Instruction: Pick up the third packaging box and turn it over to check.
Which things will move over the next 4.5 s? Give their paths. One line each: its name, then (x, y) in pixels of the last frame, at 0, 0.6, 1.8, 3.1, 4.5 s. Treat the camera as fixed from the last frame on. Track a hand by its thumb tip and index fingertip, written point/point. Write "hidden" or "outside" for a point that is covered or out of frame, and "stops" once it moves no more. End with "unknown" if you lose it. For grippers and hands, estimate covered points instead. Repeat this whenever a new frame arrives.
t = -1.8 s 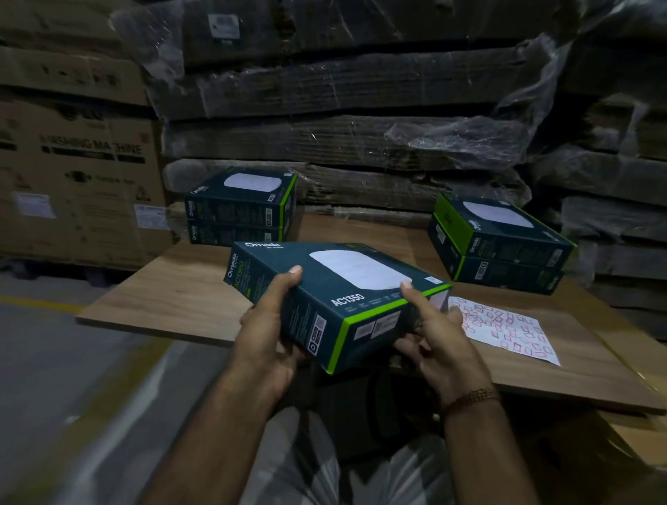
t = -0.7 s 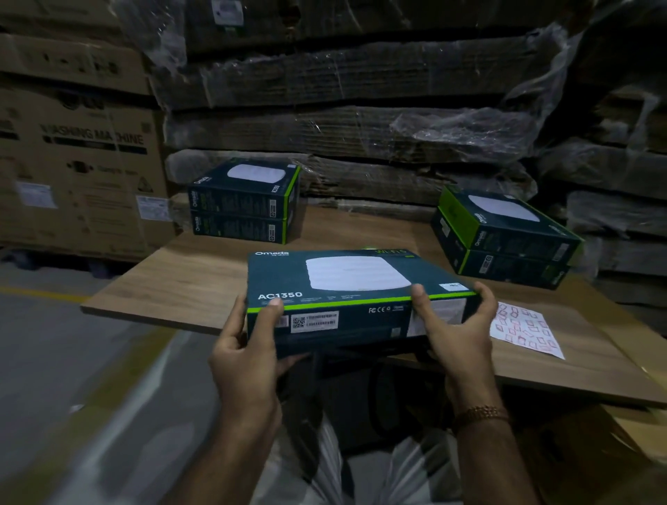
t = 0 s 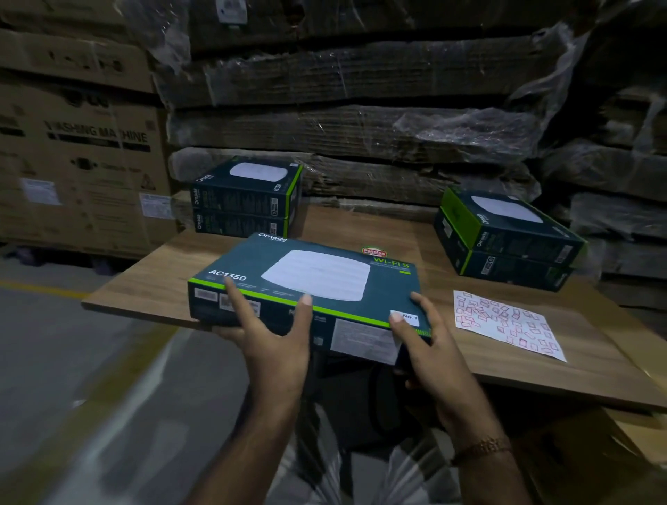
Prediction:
teal and green Omada box: (313, 294) (316, 300) (368, 300) (386, 235) (371, 249)
left hand: (313, 298)/(233, 277) (300, 292)/(227, 255) (387, 326)/(312, 286) (357, 250)/(286, 181) (352, 252)/(273, 215)
right hand: (393, 313)/(406, 292) (394, 312)/(411, 286) (452, 308)/(461, 289) (417, 267)/(477, 205) (400, 287)/(448, 233)

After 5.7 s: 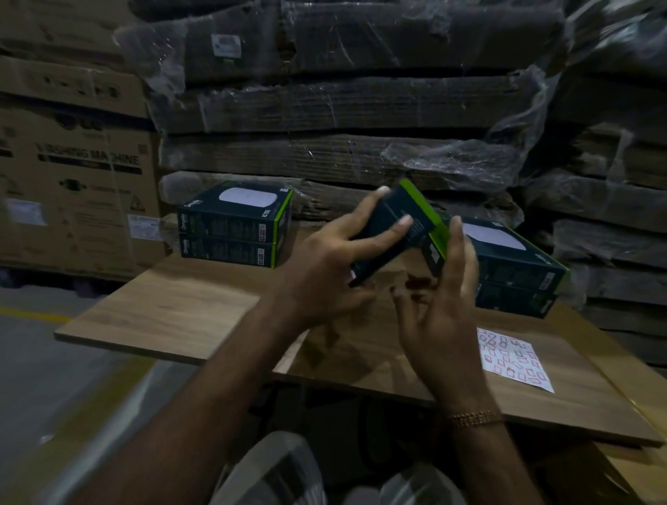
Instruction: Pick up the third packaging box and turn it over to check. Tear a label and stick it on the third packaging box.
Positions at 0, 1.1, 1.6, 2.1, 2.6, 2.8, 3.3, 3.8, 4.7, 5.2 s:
teal and green Omada box: (396, 231) (366, 301) (362, 305) (362, 297) stops
white sheet of red-marked labels: (508, 357) (508, 357) (508, 357) (508, 357) (508, 357) (508, 357) (508, 357) (512, 353) (494, 345) (489, 345)
left hand: (370, 283)/(400, 215) (331, 348)/(309, 292) (332, 354)/(308, 292) (334, 341)/(305, 282) (408, 368)/(410, 303) (478, 375)/(494, 300) (466, 367)/(462, 292) (455, 363)/(455, 295) (458, 352)/(461, 323) (461, 354)/(457, 317)
right hand: (404, 285)/(461, 221) (396, 361)/(430, 322) (391, 361)/(437, 320) (479, 339)/(495, 319) (503, 354)/(492, 325) (513, 353)/(498, 331) (495, 343)/(487, 333) (507, 359)/(485, 343) (484, 353)/(479, 349) (483, 344)/(481, 349)

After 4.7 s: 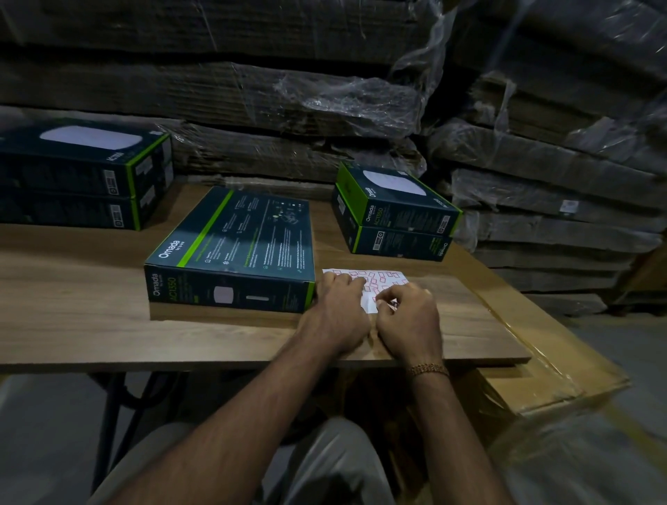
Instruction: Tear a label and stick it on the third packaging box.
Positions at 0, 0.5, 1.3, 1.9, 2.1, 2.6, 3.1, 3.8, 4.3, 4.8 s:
small white and red label: hidden hidden hidden hidden hidden hidden (272, 265) (253, 268) (238, 271) (238, 269)
left hand: (357, 303)/(361, 273) (360, 304)/(358, 267) (360, 307)/(352, 263) (358, 300)/(358, 264) (363, 302)/(370, 272) (201, 248)/(202, 241) (214, 260)/(209, 255) (224, 262)/(224, 264) (229, 262)/(233, 258) (228, 259)/(235, 258)
right hand: (384, 300)/(380, 297) (383, 291)/(381, 297) (384, 285)/(384, 290) (393, 281)/(390, 287) (396, 282)/(393, 287) (388, 283)/(386, 289) (281, 269)/(281, 270) (244, 273)/(243, 270) (247, 259)/(244, 258) (242, 267)/(244, 268)

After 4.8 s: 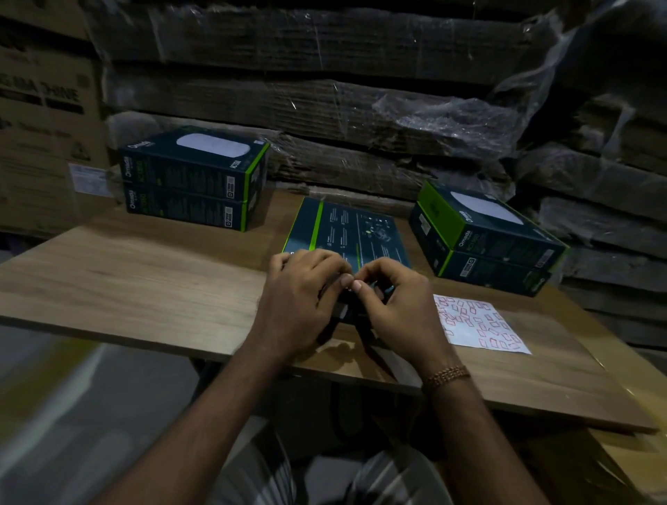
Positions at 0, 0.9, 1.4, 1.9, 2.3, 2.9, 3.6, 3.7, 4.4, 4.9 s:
left hand: (344, 273)/(345, 273) (335, 288)/(341, 264) (335, 290)/(341, 264) (342, 291)/(342, 265) stops
right hand: (354, 282)/(357, 285) (352, 286)/(355, 290) (351, 287)/(354, 291) (351, 287)/(355, 291) (349, 287)/(353, 289) (359, 282)/(357, 287) (352, 280)/(357, 282) (353, 278)/(358, 280) (356, 298)/(352, 286) (356, 295)/(354, 286)

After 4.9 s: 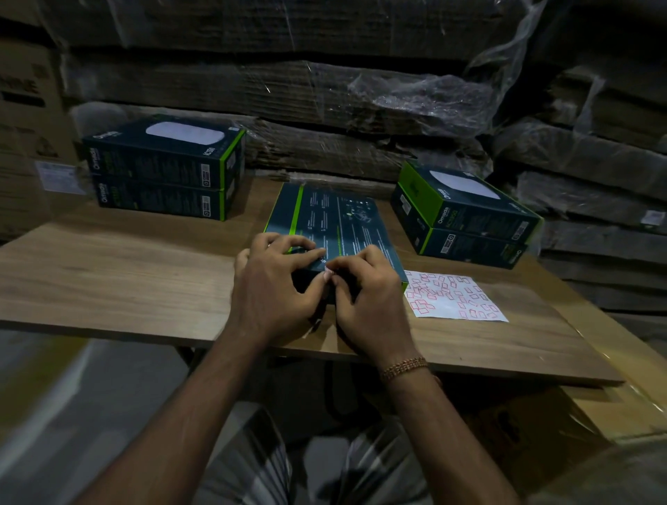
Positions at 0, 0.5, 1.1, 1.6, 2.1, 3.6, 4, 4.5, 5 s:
left hand: (325, 271)/(322, 246) (323, 275)/(322, 249) (312, 279)/(308, 225) (271, 260)/(283, 224) (289, 253)/(291, 230) (328, 269)/(307, 231) (326, 280)/(325, 262) (326, 281)/(321, 255) (325, 282)/(317, 250)
right hand: (336, 275)/(334, 266) (336, 273)/(336, 268) (345, 278)/(355, 244) (351, 290)/(338, 267) (341, 288)/(334, 255) (336, 269)/(345, 254) (341, 279)/(341, 265) (337, 285)/(340, 260) (334, 287)/(338, 257)

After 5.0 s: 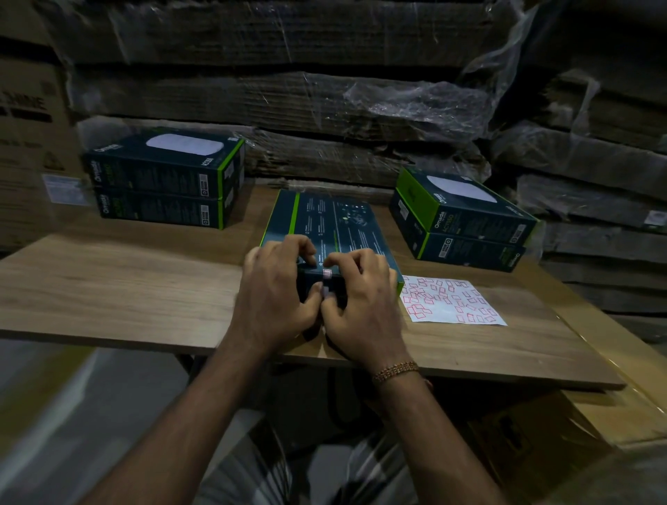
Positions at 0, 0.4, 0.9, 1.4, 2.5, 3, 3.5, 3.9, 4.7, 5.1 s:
left hand: (320, 288)/(311, 256) (320, 289)/(311, 255) (325, 284)/(311, 249) (325, 277)/(306, 237) (324, 270)/(310, 236) (319, 283)/(311, 243) (325, 278)/(312, 241) (320, 273)/(314, 239) (310, 279)/(309, 240) (312, 279)/(311, 240)
right hand: (328, 293)/(332, 263) (329, 295)/(330, 263) (329, 288)/(330, 259) (332, 276)/(338, 262) (334, 270)/(339, 262) (344, 275)/(339, 263) (337, 278)/(327, 264) (333, 273)/(334, 264) (341, 288)/(332, 272) (336, 284)/(331, 266)

